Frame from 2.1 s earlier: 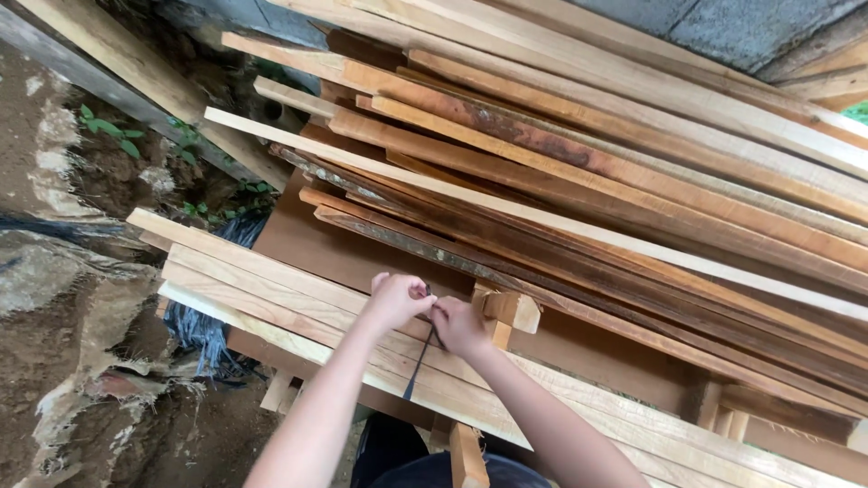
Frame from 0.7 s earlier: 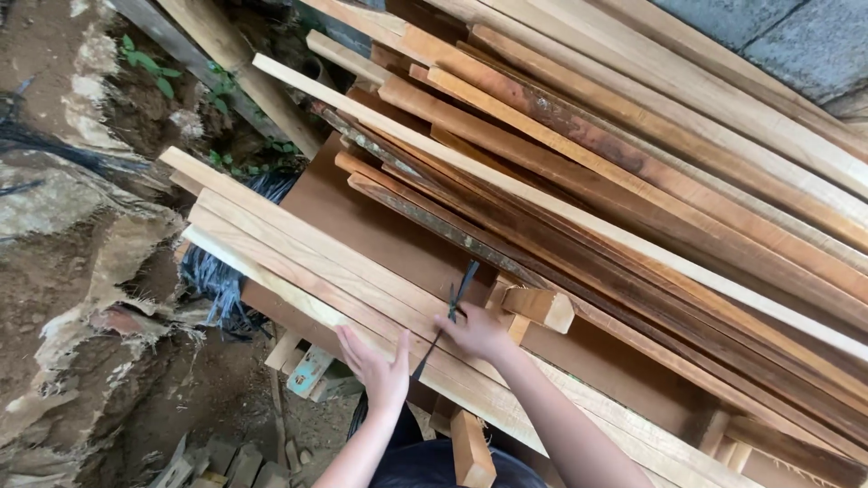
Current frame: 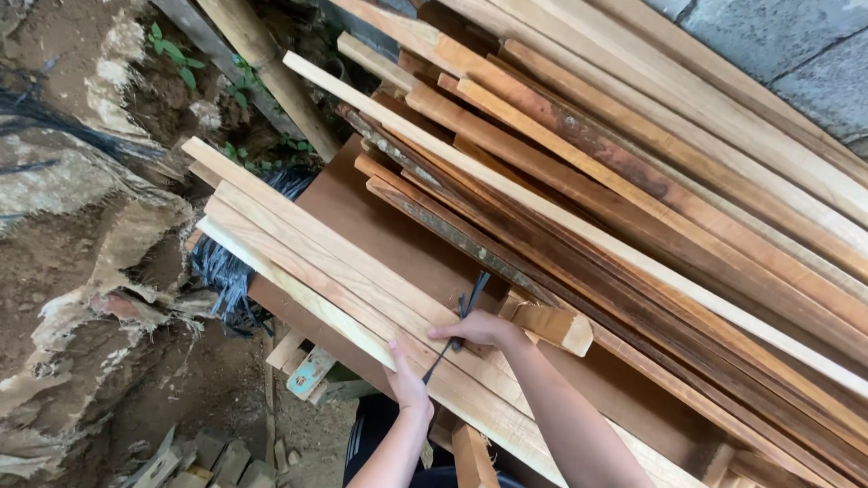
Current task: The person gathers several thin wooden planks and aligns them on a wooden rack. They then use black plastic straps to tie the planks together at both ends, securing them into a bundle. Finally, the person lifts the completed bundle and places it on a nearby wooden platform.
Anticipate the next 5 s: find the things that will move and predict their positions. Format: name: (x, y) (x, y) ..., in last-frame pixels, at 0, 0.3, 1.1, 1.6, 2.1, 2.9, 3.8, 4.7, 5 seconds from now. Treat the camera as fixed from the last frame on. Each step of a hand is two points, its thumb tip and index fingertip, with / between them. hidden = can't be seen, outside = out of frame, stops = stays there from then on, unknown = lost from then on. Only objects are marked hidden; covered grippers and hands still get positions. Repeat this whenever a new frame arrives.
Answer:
bundle of pale wooden planks: (515, 413) (515, 411) (551, 417) stops
black plastic strap: hidden hidden hidden (239, 293) (266, 289) (518, 351) (631, 419) outside outside
left hand: (389, 346)/(395, 341) (391, 349)/(395, 345) (336, 301)/(325, 267) (226, 301)/(237, 282) (250, 310)/(259, 291) (414, 373)/(421, 349) (460, 384)/(461, 337) outside/(673, 439) outside/(672, 463)
right hand: (432, 336)/(455, 331) (433, 338)/(457, 315) (331, 310)/(344, 258) (247, 287)/(265, 279) (271, 287)/(285, 294) (522, 365)/(532, 375) (633, 444)/(605, 424) outside outside

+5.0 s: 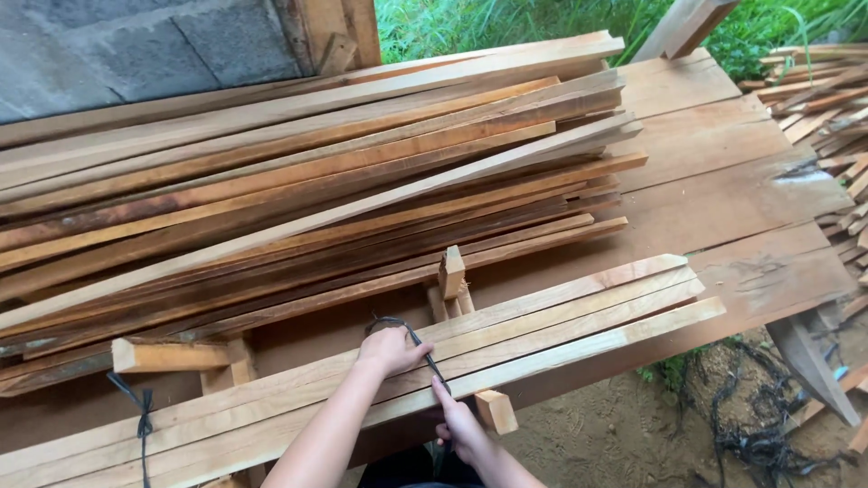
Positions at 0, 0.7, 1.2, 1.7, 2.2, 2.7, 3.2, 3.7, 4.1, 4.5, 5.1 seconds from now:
black plastic strap: (434, 366) (440, 372) (446, 367) (450, 363) (450, 370) (440, 368) (436, 447) (392, 322) (420, 337) (414, 326) (418, 312)
left hand: (430, 348)/(402, 348) (430, 357)/(412, 335) (440, 374)/(409, 346) (427, 425)/(417, 337) (422, 418)/(417, 336) (423, 421)/(420, 338) (423, 422)/(419, 337) (436, 396)/(417, 335) (423, 334)/(402, 346) (416, 335)/(411, 344) (416, 325)/(412, 339)
right hand: (437, 379)/(424, 404) (437, 377)/(420, 398) (444, 372)/(425, 389) (442, 375)/(426, 393) (441, 380)/(427, 406) (451, 395)/(436, 402) (443, 456)/(442, 456) (429, 422)/(427, 423) (441, 430)/(439, 429) (437, 432)/(436, 438) (431, 427)/(435, 442)

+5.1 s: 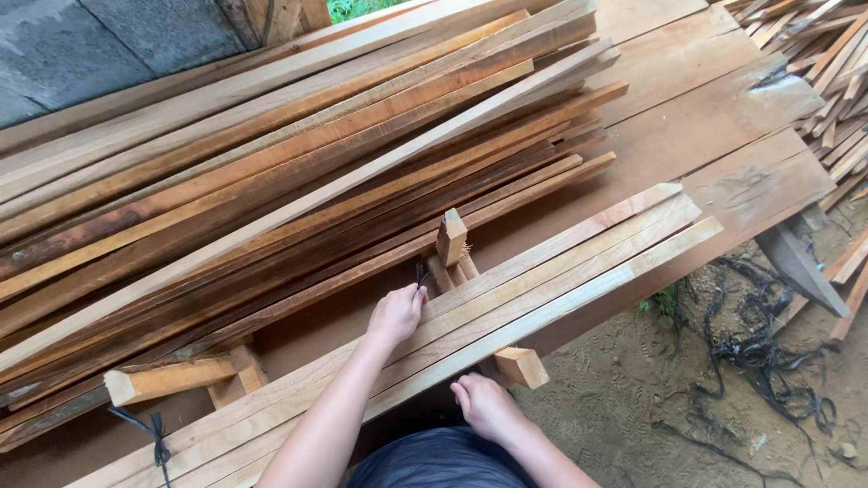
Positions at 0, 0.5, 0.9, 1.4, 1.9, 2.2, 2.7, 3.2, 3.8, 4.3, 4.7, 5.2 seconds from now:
black plastic strap: (420, 278) (433, 328) (408, 291) (411, 292) (399, 291) (409, 291) (410, 291) (403, 297) (410, 312) (407, 311) (408, 295) (412, 312)
left hand: (421, 291)/(420, 307) (411, 296)/(411, 310) (415, 305)/(412, 318) (411, 290)/(416, 308) (403, 283)/(410, 291) (406, 286)/(411, 298) (415, 298)/(416, 291) (412, 304)/(414, 302) (409, 300)/(410, 304) (404, 294)/(409, 302) (408, 284)/(416, 295) (403, 282)/(414, 294)
right hand: (456, 388)/(463, 402) (440, 304)/(421, 310) (414, 317)/(408, 315) (411, 309)/(408, 313) (400, 305)/(396, 298) (412, 289)/(404, 297) (414, 285)/(413, 296) (413, 303)/(408, 301) (418, 313)/(410, 315) (411, 306)/(399, 296) (403, 297)/(400, 302) (409, 321)/(412, 325)

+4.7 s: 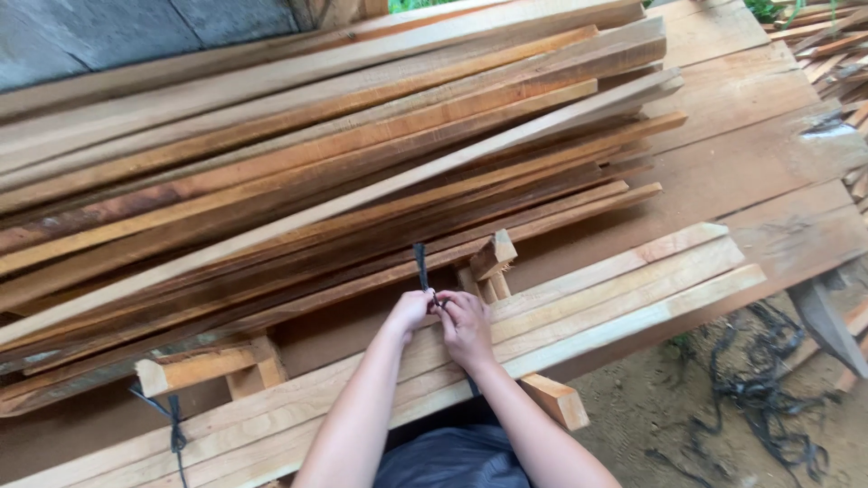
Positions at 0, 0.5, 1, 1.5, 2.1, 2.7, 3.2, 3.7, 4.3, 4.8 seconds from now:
black plastic strap: (435, 302) (438, 320) (442, 318) (445, 327) (450, 328) (451, 328) (443, 318) (444, 319) (446, 307) (446, 324)
left hand: (432, 288)/(439, 300) (428, 287)/(437, 299) (445, 291)/(448, 305) (429, 290)/(439, 299) (435, 316)/(429, 338) (437, 312)/(428, 338) (442, 298)/(451, 310) (431, 302)/(438, 312) (437, 291)/(445, 301) (431, 296)/(441, 304)
right hand: (436, 308)/(432, 313) (440, 333)/(442, 337) (441, 329)/(445, 330) (446, 334)/(449, 340) (449, 334)/(453, 339) (448, 333)/(450, 335) (450, 328)/(456, 328) (451, 327)/(455, 330) (449, 317)/(449, 328) (456, 347)/(452, 340)

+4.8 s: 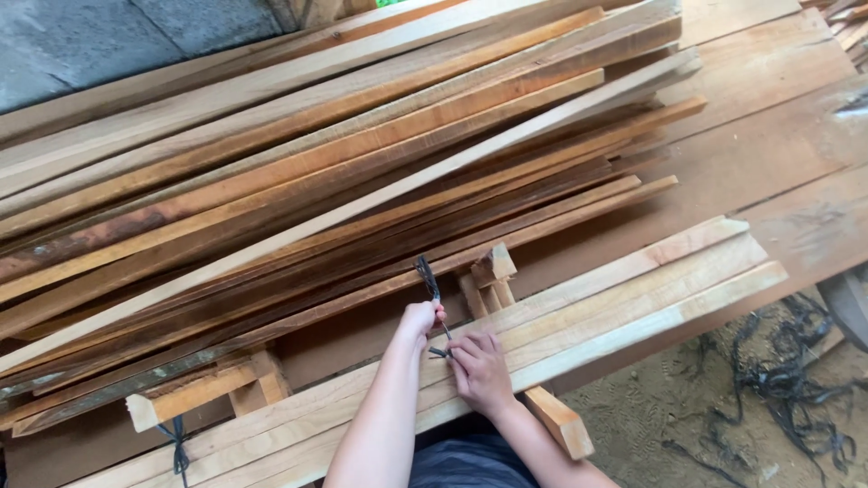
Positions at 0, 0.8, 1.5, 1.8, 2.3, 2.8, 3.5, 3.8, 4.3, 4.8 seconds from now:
black plastic strap: (445, 332) (444, 320) (445, 315) (448, 329) (451, 315) (451, 319) (444, 323) stops
left hand: (432, 300)/(442, 309) (427, 305)/(436, 317) (436, 338)/(445, 330) (433, 329)/(440, 323) (440, 332)/(442, 323) (442, 333)/(446, 327) (442, 319)/(442, 322) (444, 318)/(441, 320) (445, 314)/(445, 316) (446, 308)/(445, 305)
right hand: (451, 360)/(447, 352) (441, 323)/(449, 324) (442, 322)/(439, 331) (440, 325)/(436, 327) (445, 324)/(445, 328) (452, 332)/(446, 323) (427, 337)/(439, 341) (441, 334)/(447, 334) (447, 333)/(457, 341) (444, 335)/(449, 352)

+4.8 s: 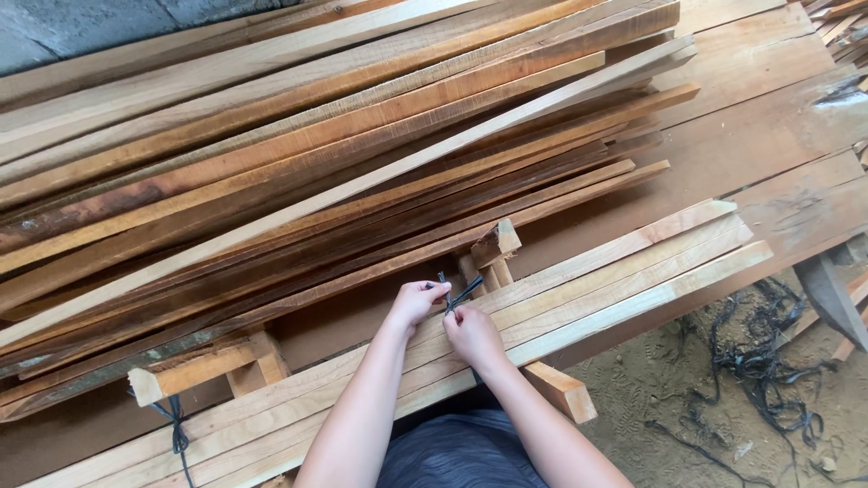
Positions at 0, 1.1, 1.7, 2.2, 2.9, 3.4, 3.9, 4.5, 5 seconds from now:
left hand: (449, 289)/(447, 287) (455, 284)/(444, 292) (449, 289)/(448, 297) (450, 291)/(449, 303) (424, 405)/(407, 353) (423, 404)/(410, 356) (430, 407)/(403, 376) (343, 481)/(345, 467) outside/(346, 484)
right hand: (449, 314)/(453, 331) (447, 334)/(457, 328) (448, 321)/(457, 335) (449, 330)/(459, 343) (458, 358)/(465, 359) (458, 371)/(465, 370) (454, 369)/(460, 369) (344, 389)/(352, 334) (260, 425)/(253, 387)

